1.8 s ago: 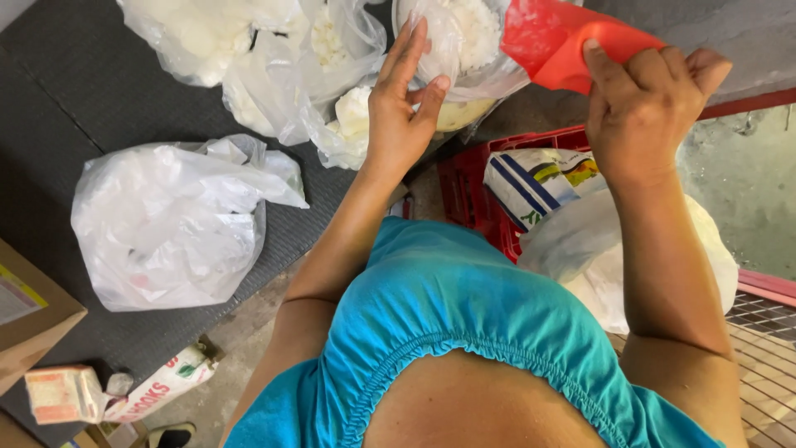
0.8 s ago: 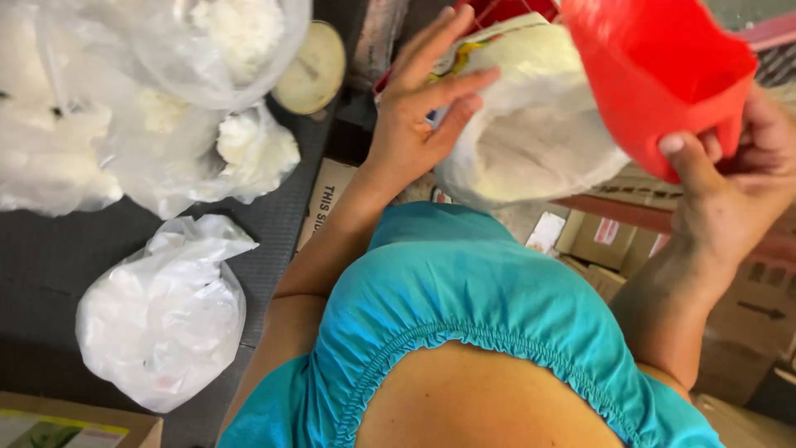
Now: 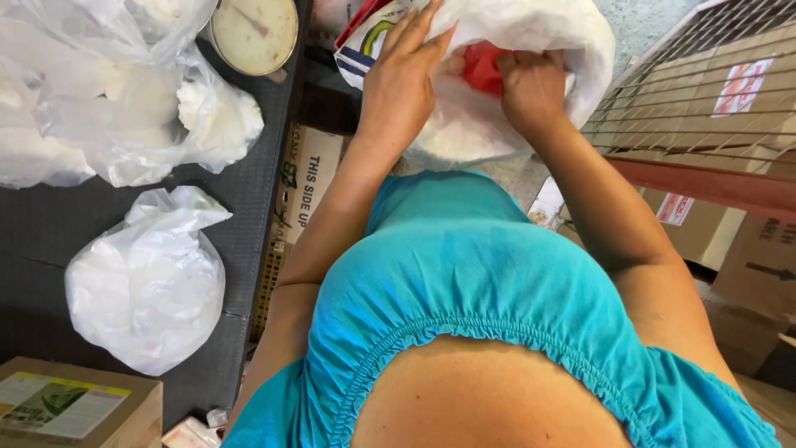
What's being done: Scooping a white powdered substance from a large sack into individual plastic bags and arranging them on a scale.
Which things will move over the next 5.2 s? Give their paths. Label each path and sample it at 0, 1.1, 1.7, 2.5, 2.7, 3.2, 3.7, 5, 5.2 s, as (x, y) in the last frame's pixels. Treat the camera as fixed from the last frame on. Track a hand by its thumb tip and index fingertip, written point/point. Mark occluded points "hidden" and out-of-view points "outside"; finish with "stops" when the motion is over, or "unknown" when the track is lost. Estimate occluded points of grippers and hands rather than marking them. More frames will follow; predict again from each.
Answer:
red plastic scoop: (488, 67) (475, 76) (475, 80) (497, 93) (506, 104) (468, 90) (292, 2) outside outside
left hand: (417, 65)/(451, 28) (427, 62)/(457, 22) (427, 65)/(462, 26) (418, 25)/(431, 9) (408, 16)/(415, 2) (333, 56)/(327, 21) (140, 35)/outside (154, 53)/(71, 10) (154, 54)/(69, 8)
right hand: (509, 86)/(507, 67) (495, 94)/(501, 73) (482, 100)/(499, 75) (511, 132)/(528, 112) (525, 149)/(545, 128) (507, 136)/(526, 100) (344, 40)/outside outside outside

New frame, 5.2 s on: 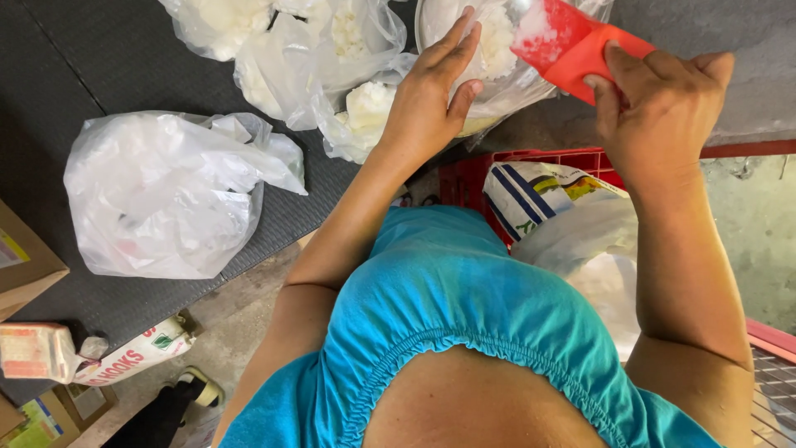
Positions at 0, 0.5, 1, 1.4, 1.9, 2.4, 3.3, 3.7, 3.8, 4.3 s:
red plastic scoop: (577, 50) (569, 52) (561, 56) (573, 54) (587, 69) (590, 84) (723, 311) (640, 292) (644, 271) (596, 219)
left hand: (477, 86)/(477, 24) (476, 86)/(476, 22) (477, 89)/(479, 26) (477, 84)/(477, 23) (479, 88)/(480, 26) (486, 84)/(482, 28) (603, 235)/(645, 214) (612, 219)/(655, 217) (612, 219)/(647, 217) (610, 189)/(639, 187)
right hand: (607, 94)/(618, 63) (601, 100)/(608, 70) (590, 98)/(596, 67) (603, 101)/(612, 69) (610, 106)/(621, 77) (613, 135)/(630, 105) (728, 359)/(736, 351) (658, 333)/(677, 325) (648, 306)/(674, 295) (600, 241)/(609, 222)

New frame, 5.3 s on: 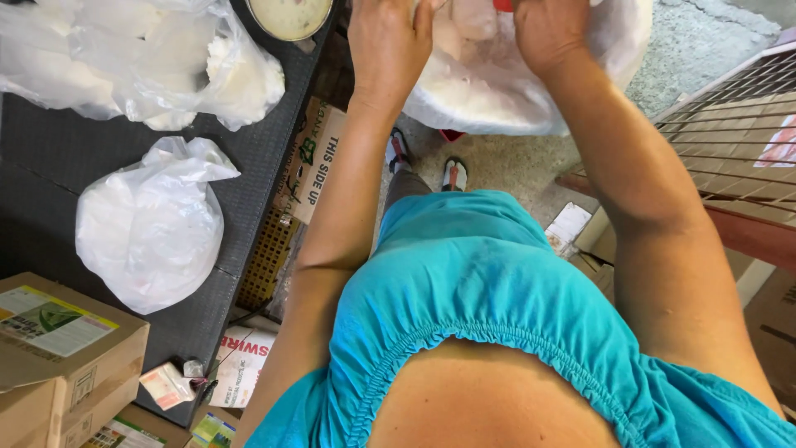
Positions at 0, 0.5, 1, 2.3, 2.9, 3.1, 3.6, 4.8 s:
red plastic scoop: (504, 5) (509, 69) (498, 27) (486, 40) (489, 73) (484, 68) (472, 48) (415, 41)
right hand: (528, 9)/(531, 18) (520, 85)/(520, 78) (517, 31)/outside (502, 49)/(509, 21) (515, 106)/(523, 73) (508, 98)/(514, 64) (492, 47)/(494, 28) (470, 105)/(478, 60)

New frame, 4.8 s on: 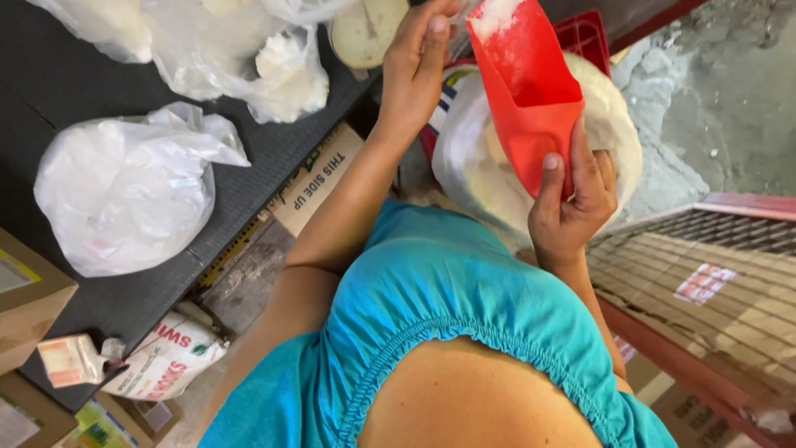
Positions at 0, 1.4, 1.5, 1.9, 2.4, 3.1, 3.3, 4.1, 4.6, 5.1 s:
red plastic scoop: (530, 90) outside outside outside outside outside outside (544, 142) (522, 99) (531, 90)
left hand: (440, 26)/outside outside outside outside outside outside outside (479, 64)/(505, 51) (469, 80)/(486, 46) (468, 86)/(502, 60)
right hand: (552, 155)/(577, 122) outside outside outside outside outside (469, 12)/(482, 6) (555, 171)/(584, 143) (526, 134)/(540, 98) (532, 110)/(536, 99)

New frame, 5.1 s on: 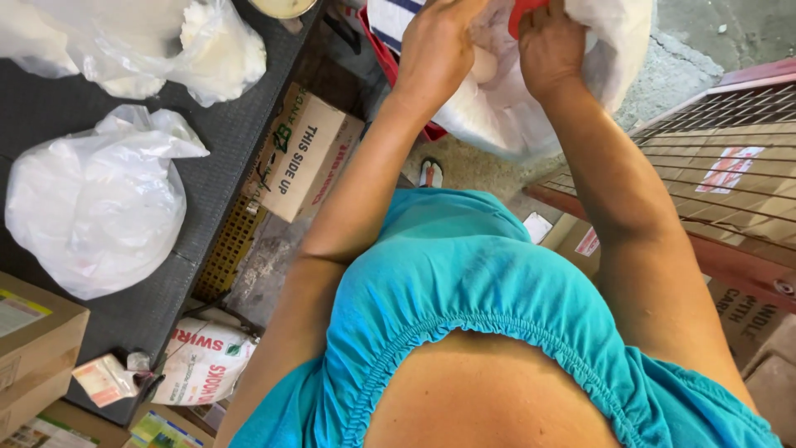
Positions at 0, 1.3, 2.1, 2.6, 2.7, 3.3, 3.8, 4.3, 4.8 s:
red plastic scoop: (526, 12) (510, 35) (492, 26) (494, 26) (496, 18) (497, 27) (503, 39) (496, 37) (492, 32)
left hand: (458, 30)/outside (456, 33)/(479, 2) (443, 25)/outside (443, 30)/outside (445, 31)/outside (439, 31)/outside (446, 37)/(470, 1) stops
right hand: (531, 36)/(533, 22) (518, 73)/(515, 51) (494, 57)/(493, 41) (506, 39)/(503, 32) (519, 30)/(509, 19) (513, 41)/(499, 24) (536, 61)/(520, 30) (527, 57)/(509, 31) (514, 55)/(503, 29)

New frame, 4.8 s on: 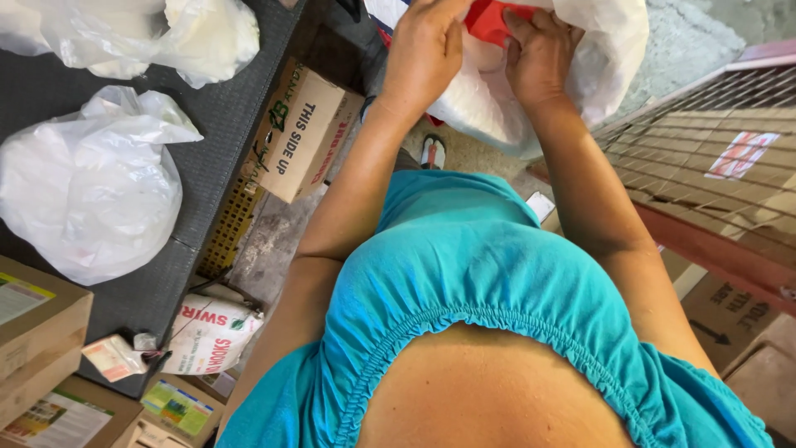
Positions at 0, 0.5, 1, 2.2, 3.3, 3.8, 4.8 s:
red plastic scoop: (495, 20) (514, 60) (521, 96) outside outside outside outside
left hand: (453, 22)/outside (449, 28)/outside (448, 9)/outside outside outside outside outside
right hand: (518, 45)/(506, 17) (527, 98)/(533, 66) (559, 149)/(573, 127) outside outside outside outside

